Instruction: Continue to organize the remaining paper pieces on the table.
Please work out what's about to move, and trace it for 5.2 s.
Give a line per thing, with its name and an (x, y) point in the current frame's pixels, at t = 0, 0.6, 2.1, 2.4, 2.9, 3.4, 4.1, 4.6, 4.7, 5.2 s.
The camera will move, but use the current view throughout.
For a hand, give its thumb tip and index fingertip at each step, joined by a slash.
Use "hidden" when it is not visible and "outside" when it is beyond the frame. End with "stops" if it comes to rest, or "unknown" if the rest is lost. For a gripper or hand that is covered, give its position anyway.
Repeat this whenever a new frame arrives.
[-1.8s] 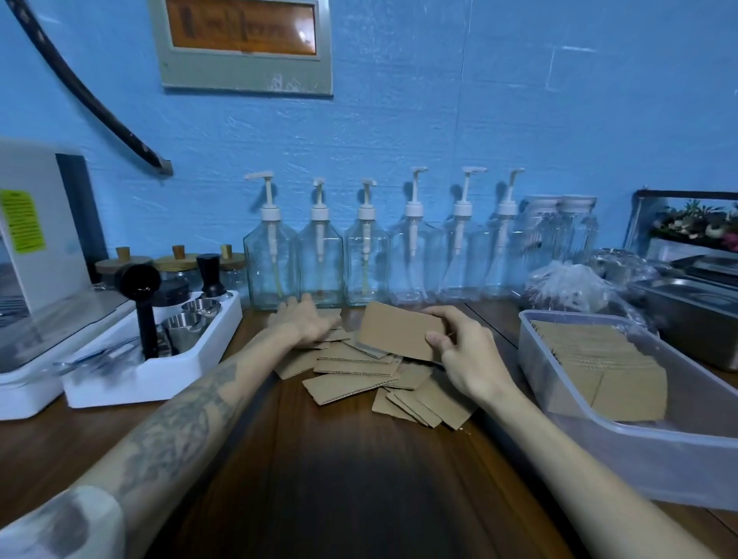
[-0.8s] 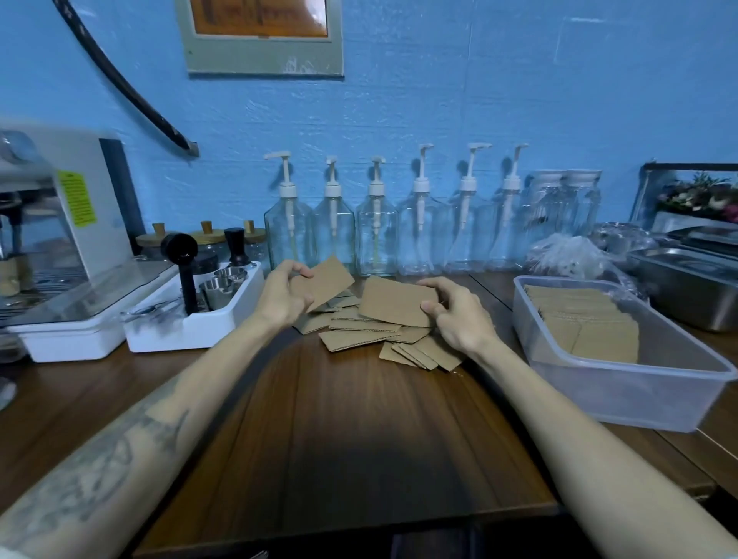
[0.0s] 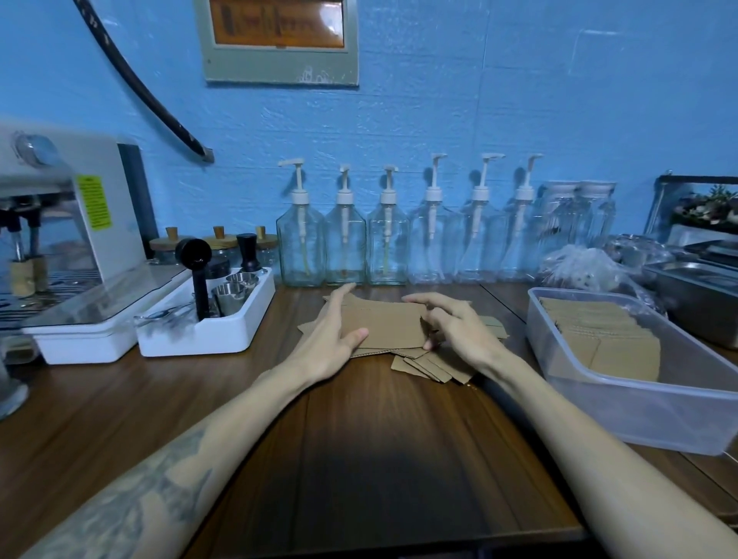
stack of brown paper sleeves: (384, 324) (402, 313) (406, 314) (400, 317) (398, 315) (367, 335) (389, 317) (405, 316) stops
brown paper sleeve: hidden hidden (328, 280) (326, 310) (363, 333) hidden hidden hidden hidden hidden
left hand: (368, 327)/(359, 285) (347, 313)/(339, 290) (327, 267)/(313, 243) (323, 332)/(327, 310) (336, 334)/(335, 318) (352, 337)/(359, 296) (325, 318)/(319, 303) (355, 305)/(324, 295) (356, 306)/(325, 295) (345, 305)/(332, 277)
right hand: (429, 313)/(405, 302) (426, 317)/(420, 290) (432, 317)/(425, 291) (426, 319)/(419, 292) (418, 322)/(407, 296) (399, 323)/(380, 306) (413, 319)/(402, 293) (432, 316)/(423, 293) stops

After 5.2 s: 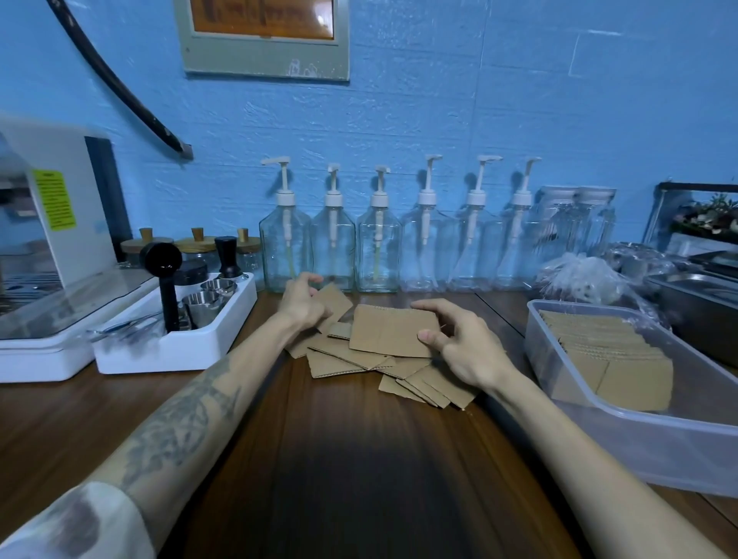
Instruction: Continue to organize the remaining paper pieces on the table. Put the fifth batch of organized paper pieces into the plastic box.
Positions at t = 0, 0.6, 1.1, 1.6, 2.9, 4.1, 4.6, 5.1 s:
stack of brown paper sleeves: (393, 331) (390, 335) (383, 336) (379, 337) (345, 364) (655, 353) (650, 388) (622, 378)
brown paper sleeve: (330, 307) (308, 347) (305, 332) (332, 364) hidden hidden hidden hidden
left hand: (331, 315)/(318, 284) (302, 350)/(298, 330) (280, 340)/(261, 310) (331, 367)/(333, 338) (343, 363)/(334, 335) (540, 327)/(547, 309) (589, 360)/(590, 337) (585, 366)/(593, 347)
right hand: (422, 332)/(413, 306) (412, 336)/(403, 308) (407, 338)/(400, 309) (397, 342)/(389, 312) (358, 364)/(356, 329) (694, 359)/(690, 332) (686, 407)/(672, 372) (633, 376)/(648, 352)

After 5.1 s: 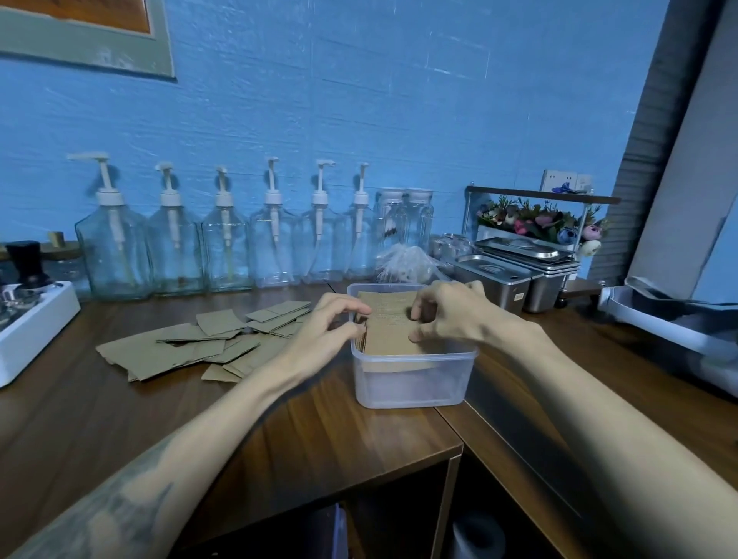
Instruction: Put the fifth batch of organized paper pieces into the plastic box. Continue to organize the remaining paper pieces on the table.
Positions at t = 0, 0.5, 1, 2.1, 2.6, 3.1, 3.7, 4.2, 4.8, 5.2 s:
stack of brown paper sleeves: hidden hidden hidden (218, 322) (222, 317) (182, 305) (231, 303) (235, 296) (229, 295) (181, 336)
brown paper sleeve: hidden hidden hidden hidden hidden hidden (203, 333) (205, 337) (164, 323) (107, 330)
left hand: (363, 329)/(373, 314) (362, 319)/(370, 312) (252, 296)/(258, 292) (217, 308)/(202, 293) (214, 307)/(202, 288) (145, 304)/(144, 292) (177, 317)/(165, 311) (197, 340)/(184, 330) (139, 321)/(132, 304) (115, 294)/(98, 279)
right hand: (404, 333)/(416, 314) (397, 334)/(407, 317) (341, 275)/(339, 271) (235, 322)/(238, 318) (238, 322)/(244, 310) (212, 318)/(218, 301) (262, 302)/(258, 286) (266, 306)/(265, 280) (262, 308)/(259, 285) (216, 334)/(209, 311)

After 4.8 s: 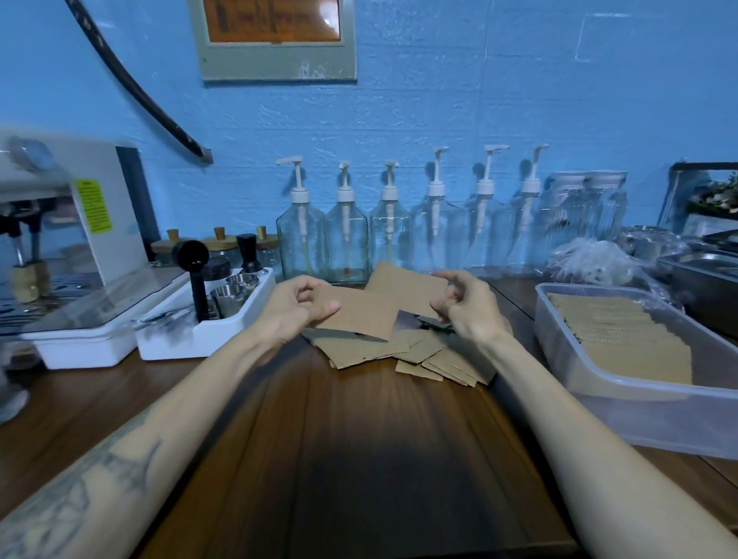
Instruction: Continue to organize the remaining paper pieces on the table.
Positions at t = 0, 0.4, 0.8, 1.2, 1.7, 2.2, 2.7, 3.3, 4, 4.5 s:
stack of brown paper sleeves: (408, 288) (370, 325) (362, 327) (363, 328) (391, 311) (388, 314) (385, 340) (365, 331) (389, 317) (387, 318)
brown paper sleeve: (356, 311) (320, 314) hidden hidden hidden hidden hidden hidden hidden hidden
brown paper sleeve: hidden hidden (339, 361) (339, 361) (337, 347) (327, 321) (363, 320) hidden hidden hidden
left hand: (338, 308)/(330, 291) (328, 283)/(313, 268) (359, 337)/(357, 298) (365, 332)/(356, 310) (343, 346)/(322, 325) (325, 312)/(307, 287) (356, 330)/(358, 299) (348, 329)/(352, 301) (317, 319)/(311, 304) (320, 329)/(312, 314)
right hand: (441, 304)/(437, 280) (401, 326)/(395, 304) (406, 326)/(383, 314) (383, 331)/(377, 314) (420, 315)/(418, 295) (413, 319)/(410, 297) (404, 334)/(386, 301) (394, 327)/(383, 290) (418, 321)/(409, 294) (420, 322)/(409, 295)

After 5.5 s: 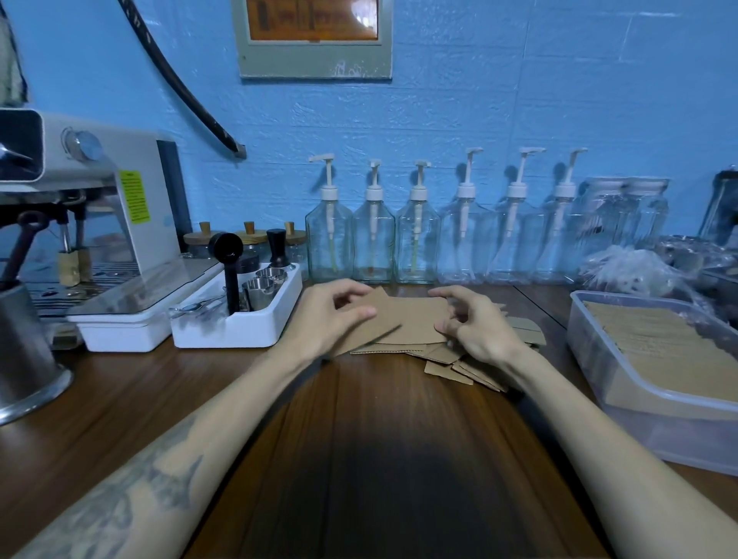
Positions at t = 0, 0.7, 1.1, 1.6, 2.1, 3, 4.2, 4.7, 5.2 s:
stack of brown paper sleeves: (415, 320) (389, 333) (422, 307) (425, 298) (423, 301) (386, 335) (418, 308) (431, 300) (422, 304)
brown paper sleeve: (381, 349) (381, 349) (381, 349) (380, 336) (355, 302) hidden hidden hidden hidden
brown paper sleeve: hidden hidden hidden (431, 345) (431, 345) (431, 345) (431, 345) (421, 332) (389, 347)
left hand: (376, 309)/(374, 290) (391, 332)/(386, 308) (377, 333)/(356, 307) (370, 355)/(355, 325) (333, 289)/(318, 273) (392, 342)/(381, 292) (372, 311)/(364, 289) (406, 339)/(395, 316) (369, 364)/(369, 324)
right hand: (444, 325)/(431, 297) (406, 338)/(395, 311) (446, 317)/(442, 290) (451, 311)/(450, 287) (446, 312)/(444, 288) (432, 348)/(398, 317) (443, 321)/(437, 292) (452, 313)/(451, 283) (444, 316)/(442, 286)

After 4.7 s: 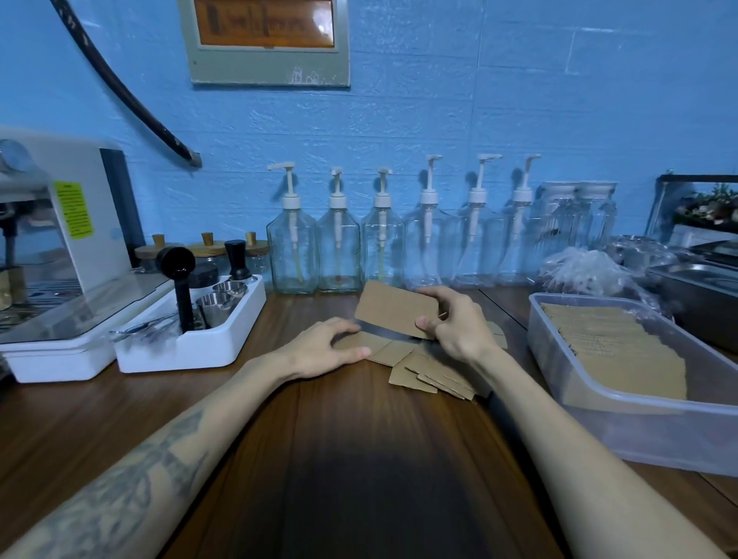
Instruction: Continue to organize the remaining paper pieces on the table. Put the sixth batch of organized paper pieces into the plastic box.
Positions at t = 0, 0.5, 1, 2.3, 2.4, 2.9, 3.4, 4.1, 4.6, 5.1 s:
stack of brown paper sleeves: (395, 309) (386, 314) (368, 341) (345, 347) (344, 347) (341, 353) (336, 352) (415, 294) (655, 322) (608, 368)
brown paper sleeve: (374, 348) (334, 369) (283, 360) hidden hidden hidden hidden hidden hidden hidden
left hand: (371, 350)/(360, 327) (333, 378)/(332, 337) (314, 317)/(300, 296) (332, 354)/(318, 298) (331, 355)/(309, 296) (337, 355)/(325, 337) (331, 355)/(322, 337) (396, 317)/(375, 271) (549, 325)/(538, 308) (566, 346)/(552, 318)
right hand: (417, 321)/(415, 291) (408, 325)/(406, 294) (384, 349)/(372, 317) (389, 356)/(363, 322) (391, 356)/(362, 323) (362, 347)/(351, 314) (341, 342)/(342, 326) (429, 286)/(432, 281) (676, 312)/(683, 311) (652, 378)/(645, 377)

